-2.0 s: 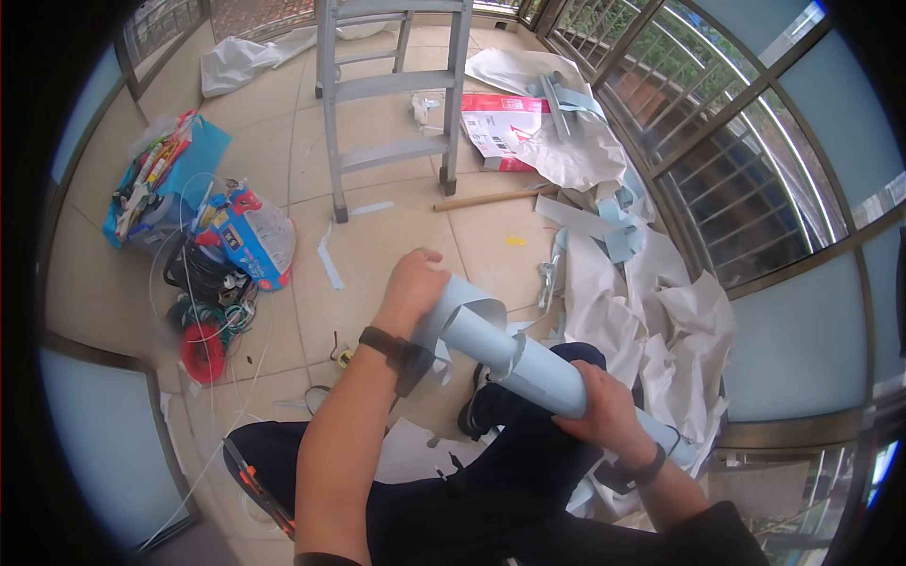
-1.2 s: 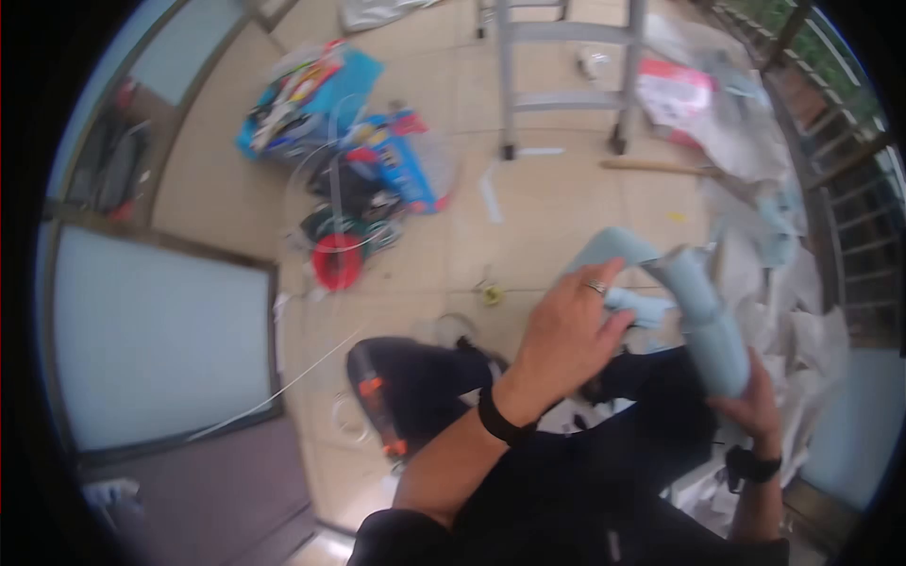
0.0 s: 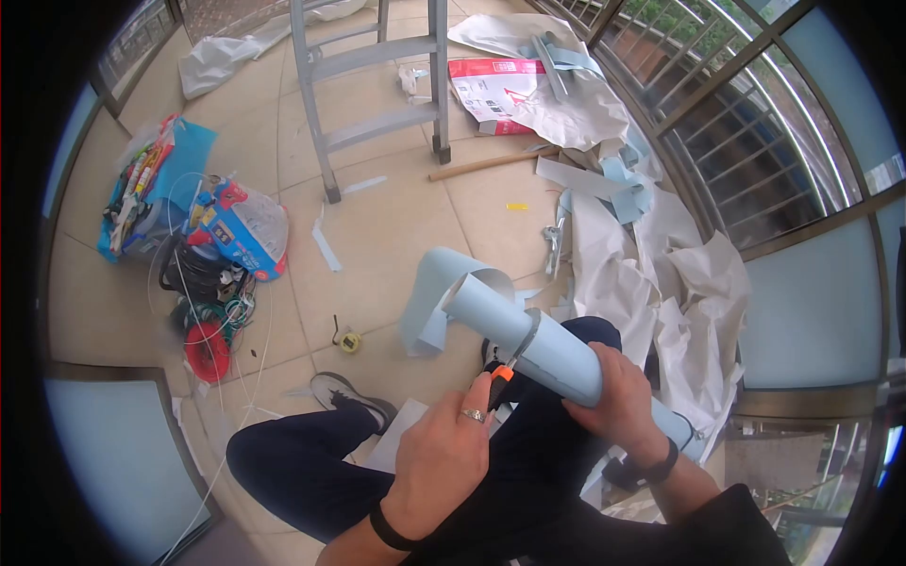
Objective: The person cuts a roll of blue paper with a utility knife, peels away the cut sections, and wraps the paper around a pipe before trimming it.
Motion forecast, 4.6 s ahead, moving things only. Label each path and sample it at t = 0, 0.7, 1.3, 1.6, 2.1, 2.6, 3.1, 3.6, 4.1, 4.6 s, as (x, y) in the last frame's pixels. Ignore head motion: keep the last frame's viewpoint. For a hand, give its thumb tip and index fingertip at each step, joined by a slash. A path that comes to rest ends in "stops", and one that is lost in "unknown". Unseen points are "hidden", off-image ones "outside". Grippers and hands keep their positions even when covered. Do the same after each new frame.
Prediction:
roll of light blue paper: (563, 361) (561, 357) (573, 351) (573, 351) (573, 350) (567, 358) (587, 342) (592, 343) (593, 339) (597, 337)
orange and black utility knife: (498, 382) (461, 432) (501, 387) (501, 387) (515, 371) (474, 397) (448, 396) (513, 368) (484, 363) (462, 366)
left hand: (484, 420)/(485, 375) (450, 459)/(449, 426) (484, 423)/(489, 380) (483, 428)/(488, 381) (494, 412)/(499, 362) (457, 426)/(462, 391) (435, 415)/(435, 379) (494, 392)/(503, 362) (468, 378)/(468, 345) (451, 378)/(457, 355)

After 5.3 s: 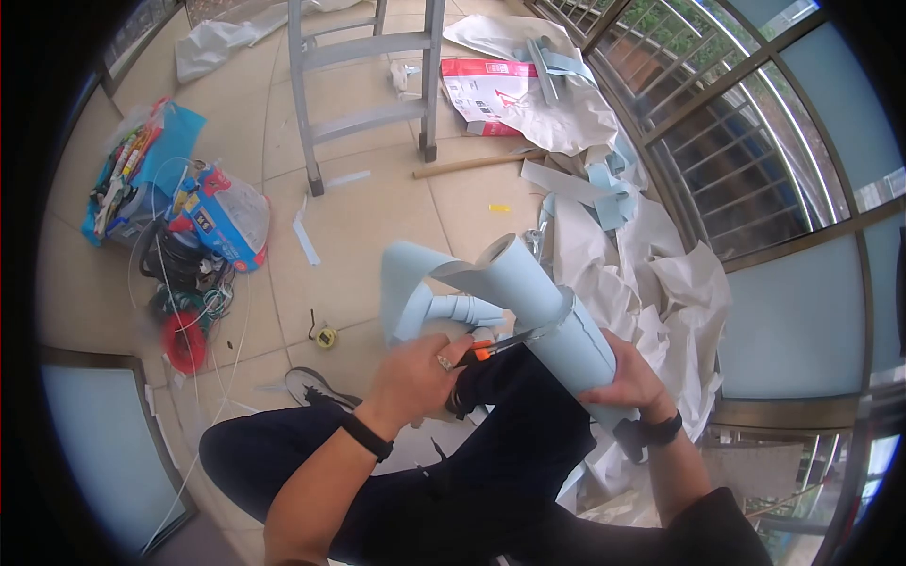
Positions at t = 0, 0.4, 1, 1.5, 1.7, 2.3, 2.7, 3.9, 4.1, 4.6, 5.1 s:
roll of light blue paper: (572, 344) (568, 347) (574, 343) (576, 343) (576, 343) (563, 357) (567, 351) (547, 362) (539, 373) (565, 323) (554, 346)
orange and black utility knife: (476, 354) (417, 345) (441, 268) (483, 336) (482, 338) (447, 359) (429, 369) (352, 327) (335, 335) (444, 391) (488, 347)
left hand: (459, 368)/(469, 339) (421, 355)/(417, 328) (457, 308)/(450, 274) (471, 342)/(484, 317) (476, 346)/(484, 325) (443, 332)/(435, 328) (438, 370)/(433, 356) (381, 343)/(378, 332) (371, 344)/(358, 329) (472, 399)/(456, 379) (522, 350)/(480, 332)
right hand: (581, 398)/(580, 335) (578, 402)/(576, 338) (584, 396)/(577, 334) (586, 395)/(574, 331) (585, 395)/(574, 331) (580, 411)/(562, 351) (582, 402)/(562, 340) (553, 411)/(566, 352) (547, 413)/(563, 363) (569, 357)/(599, 314) (547, 376)/(586, 328)

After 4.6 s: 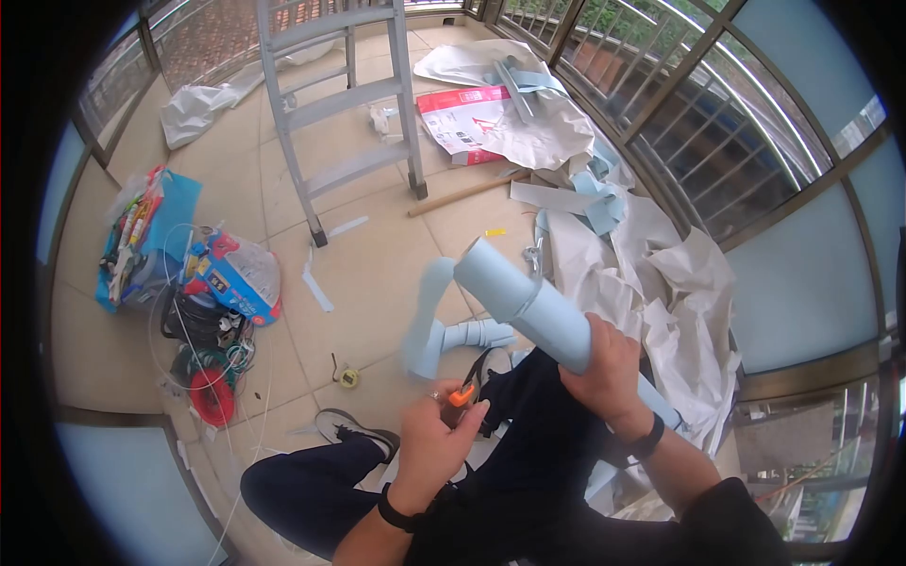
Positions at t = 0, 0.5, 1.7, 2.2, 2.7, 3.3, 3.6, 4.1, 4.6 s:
roll of light blue paper: (559, 328) (551, 351) (539, 348) (531, 352) (538, 342) (535, 356) (538, 350) (539, 353) (549, 348)
orange and black utility knife: (457, 403) (491, 360) (461, 372) (469, 369) (437, 408) (467, 364) (465, 379) (458, 353) (467, 355)
left hand: (482, 407)/(466, 392) (522, 358)/(484, 349) (465, 384)/(455, 359) (468, 389)/(458, 367) (447, 414)/(435, 400) (467, 380)/(456, 359) (463, 399)/(449, 383) (504, 354)/(459, 341) (513, 356)/(450, 328)
right hand: (568, 359)/(587, 315) (550, 379)/(576, 330) (544, 368)/(556, 323) (543, 371)/(550, 327) (545, 363)/(562, 319) (543, 374)/(552, 330) (547, 368)/(558, 326) (538, 372)/(560, 329) (570, 387)/(545, 353)

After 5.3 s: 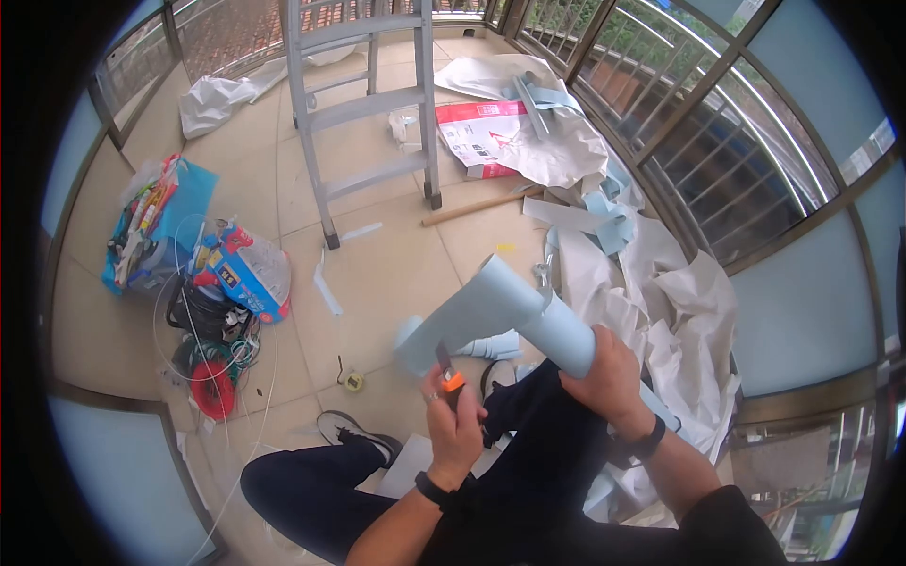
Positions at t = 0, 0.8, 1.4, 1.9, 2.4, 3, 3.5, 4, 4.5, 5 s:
roll of light blue paper: (566, 340) (549, 364) (556, 357) (562, 351) (558, 353) (561, 357) (558, 371) (544, 386) (531, 393) (554, 368)
orange and black utility knife: (453, 388) (491, 377) (478, 395) (478, 391) (421, 344) (394, 345) (506, 394) (453, 407) (377, 353) (378, 328)
left hand: (474, 386)/(445, 361) (488, 395)/(479, 381) (480, 413)/(470, 389) (475, 408)/(468, 390) (442, 352)/(421, 320) (415, 343)/(386, 322) (532, 397)/(505, 385) (469, 407)/(445, 383) (412, 364)/(393, 325) (391, 343)/(374, 324)
right hand: (567, 371)/(588, 335) (557, 380)/(571, 346) (557, 381)/(577, 343) (567, 375)/(587, 338) (560, 378)/(583, 340) (560, 378)/(583, 340) (557, 410)/(584, 356) (537, 418)/(561, 369) (533, 421)/(551, 372) (550, 405)/(578, 350)

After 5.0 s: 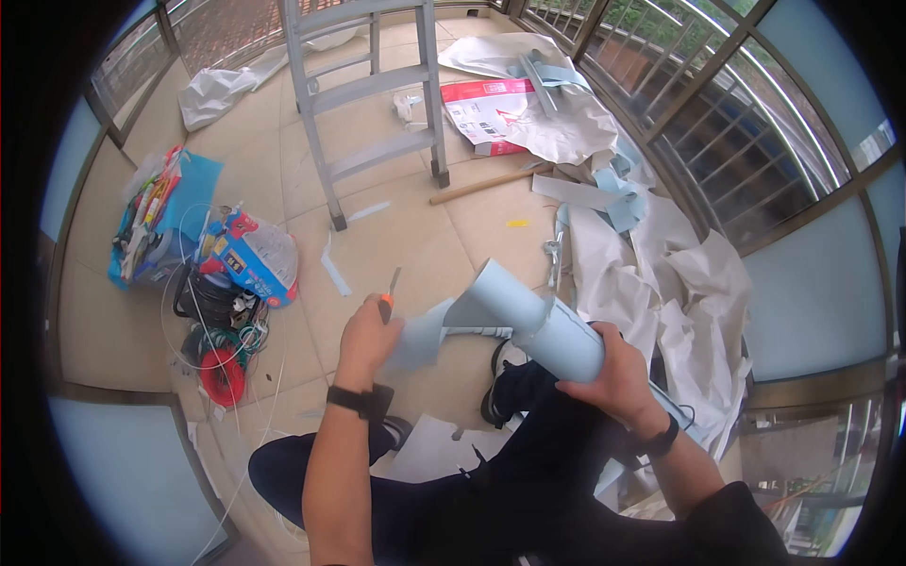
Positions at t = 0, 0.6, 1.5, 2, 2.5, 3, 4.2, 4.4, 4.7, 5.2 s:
roll of light blue paper: (566, 347) (570, 338) (578, 334) (577, 345) (584, 341) (587, 344) (577, 356) (574, 353) (564, 361) (559, 368)
orange and black utility knife: (385, 307) (508, 350) (456, 385) (509, 369) (491, 380) (482, 364) (456, 370) (449, 386) (426, 333) (387, 274)
left hand: (399, 322)/(381, 303) (513, 364)/(499, 344) (465, 391)/(453, 383) (511, 377)/(500, 366) (491, 385)/(483, 366) (484, 373)/(476, 360) (463, 377)/(457, 366) (464, 380)/(462, 368) (451, 336)/(437, 312) (420, 274)/(400, 255)
right hand: (562, 385)/(591, 327) (563, 378)/(593, 321) (582, 375)/(594, 323) (578, 385)/(590, 328) (589, 380)/(590, 327) (595, 385)/(588, 332) (588, 396)/(579, 340) (585, 394)/(580, 337) (570, 398)/(578, 342) (566, 406)/(578, 344)

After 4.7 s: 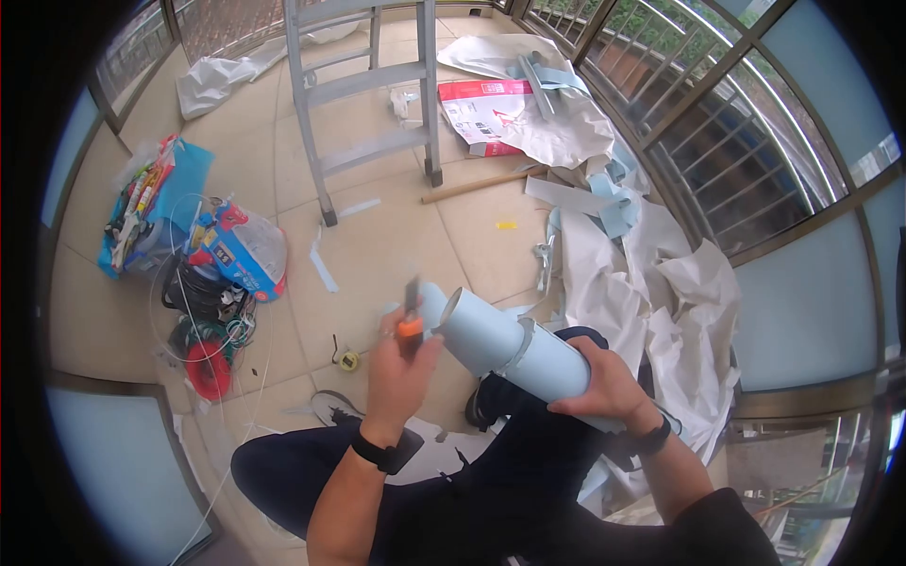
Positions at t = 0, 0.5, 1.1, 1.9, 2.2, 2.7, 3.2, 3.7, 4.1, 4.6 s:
roll of light blue paper: (549, 368) (544, 376) (553, 361) (548, 363) (546, 365) (553, 355) (553, 355) (563, 352) stops
orange and black utility knife: (409, 335) (372, 275) (429, 316) (430, 329) (424, 254) (464, 286) (438, 256) (427, 306) (413, 317) (494, 352)
left hand: (435, 340)/(421, 315) (405, 275)/(386, 256) (457, 344)/(447, 300) (445, 339)/(428, 294) (455, 275)/(443, 236) (474, 294)/(449, 241) (440, 272)/(446, 236) (449, 334)/(449, 294) (436, 348)/(446, 307) (496, 363)/(487, 332)
right hand: (554, 406)/(565, 349) (550, 414)/(564, 351) (554, 403)/(571, 344) (550, 402)/(568, 348) (547, 404)/(564, 347) (553, 398)/(568, 342) (557, 397)/(568, 342) (565, 392)/(574, 337) stops

